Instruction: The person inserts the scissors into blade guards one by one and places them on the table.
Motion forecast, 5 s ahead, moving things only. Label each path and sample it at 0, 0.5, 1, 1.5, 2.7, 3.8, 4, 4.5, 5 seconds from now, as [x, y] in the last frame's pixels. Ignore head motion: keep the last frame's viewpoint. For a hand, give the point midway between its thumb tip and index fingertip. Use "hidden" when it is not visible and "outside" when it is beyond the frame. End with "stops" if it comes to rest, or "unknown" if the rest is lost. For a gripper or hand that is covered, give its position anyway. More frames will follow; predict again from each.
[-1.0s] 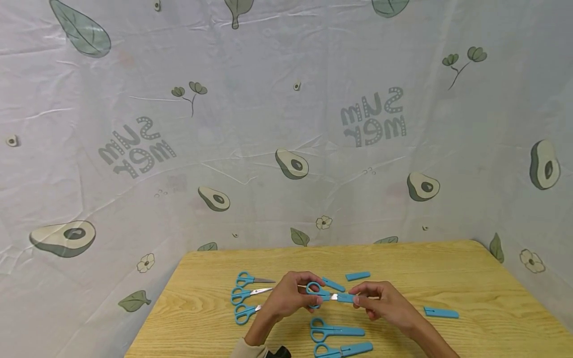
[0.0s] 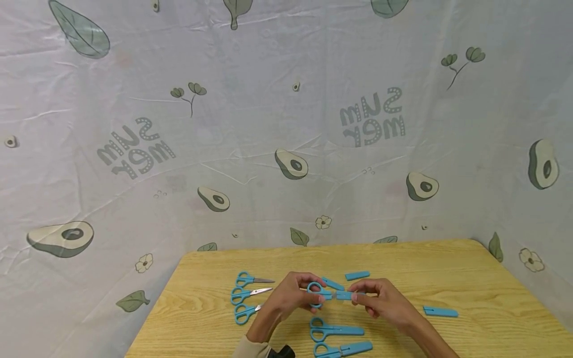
right hand: [356, 293] [355, 287] [354, 288] [354, 291] [352, 293] [354, 294] [357, 297] [359, 301] [361, 306]

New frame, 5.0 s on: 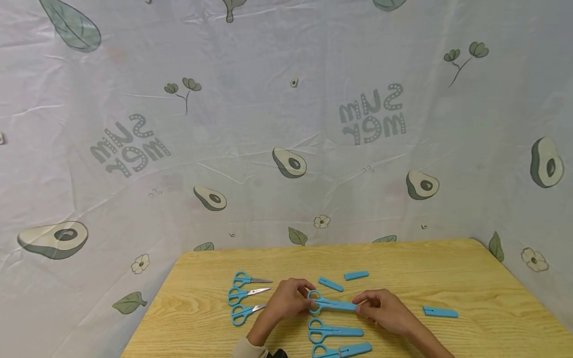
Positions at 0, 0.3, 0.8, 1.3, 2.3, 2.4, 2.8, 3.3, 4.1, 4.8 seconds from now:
left hand: [322, 298] [322, 299] [323, 298] [319, 297] [276, 285] [272, 284] [264, 288] [260, 298] [259, 308] [254, 312]
right hand: [360, 306] [360, 307] [360, 308] [363, 307] [412, 303] [417, 300] [427, 300] [431, 303] [439, 305] [444, 308]

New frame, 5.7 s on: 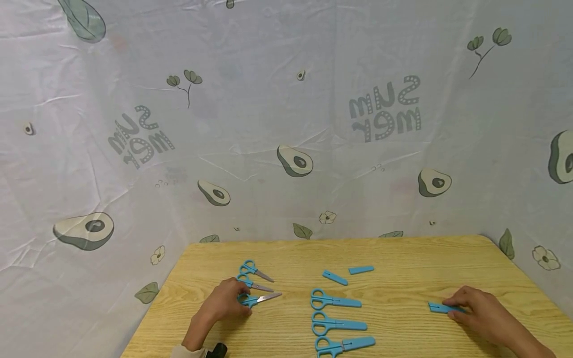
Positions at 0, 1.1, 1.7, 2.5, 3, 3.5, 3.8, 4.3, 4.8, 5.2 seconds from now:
blue-handled scissors: [252, 301] [251, 290] [254, 291] [259, 287] [262, 285] [268, 283] [271, 282] [282, 278] [292, 276] [301, 276]
blue plastic blade guard: [446, 309] [443, 298] [436, 297] [429, 296] [423, 296] [412, 295] [403, 290] [389, 284] [376, 280] [368, 279]
left hand: [256, 305] [257, 293] [259, 287] [264, 281] [268, 281] [273, 278] [276, 277] [288, 272] [298, 270] [306, 271]
right hand: [450, 309] [449, 301] [444, 295] [440, 293] [434, 293] [421, 291] [412, 287] [400, 281] [385, 277] [377, 276]

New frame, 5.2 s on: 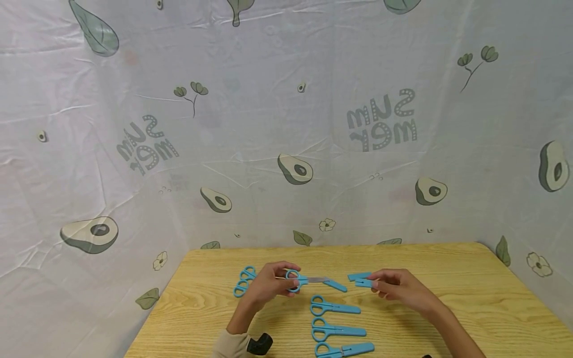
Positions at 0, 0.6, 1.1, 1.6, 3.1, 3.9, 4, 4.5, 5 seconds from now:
blue-handled scissors: [301, 280] [307, 279] [316, 276] [322, 275] [322, 277] [322, 280] stops
blue plastic blade guard: [366, 283] [359, 280] [355, 276] [352, 275] [350, 279] [348, 281] stops
left hand: [306, 276] [312, 274] [320, 271] [327, 271] [327, 273] [328, 277] stops
right hand: [376, 281] [368, 279] [364, 274] [361, 272] [359, 276] [356, 278] stops

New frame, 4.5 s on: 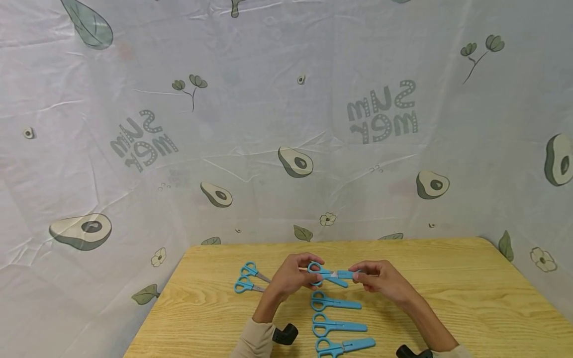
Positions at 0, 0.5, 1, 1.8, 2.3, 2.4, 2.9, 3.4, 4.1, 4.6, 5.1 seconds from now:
blue-handled scissors: [323, 273] [323, 276] [323, 276] [324, 277] [324, 278] [324, 278] [325, 280] [325, 282] stops
blue plastic blade guard: [347, 274] [346, 277] [345, 276] [345, 279] [345, 279] [345, 279] [344, 281] [343, 284] stops
left hand: [329, 271] [328, 274] [329, 273] [331, 276] [332, 277] [332, 277] [332, 279] [333, 280] stops
right hand: [357, 272] [356, 275] [355, 275] [354, 275] [352, 276] [352, 276] [352, 278] stops

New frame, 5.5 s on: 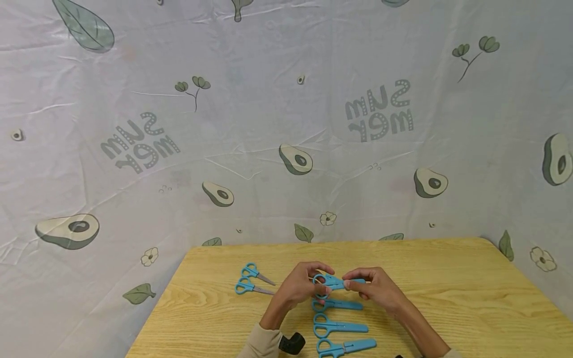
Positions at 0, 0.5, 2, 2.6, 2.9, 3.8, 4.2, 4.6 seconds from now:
blue-handled scissors: [327, 285] [327, 286] [326, 287] [322, 286] [317, 288] [291, 295] [279, 303] [275, 310]
blue plastic blade guard: [340, 285] [339, 286] [339, 287] [336, 288] [332, 288] [311, 296] [301, 306] [296, 313]
left hand: [339, 283] [337, 283] [338, 286] [329, 282] [323, 284] [295, 291] [283, 298] [279, 304]
right hand: [349, 281] [349, 282] [347, 282] [344, 282] [342, 284] [324, 294] [331, 294] [342, 289]

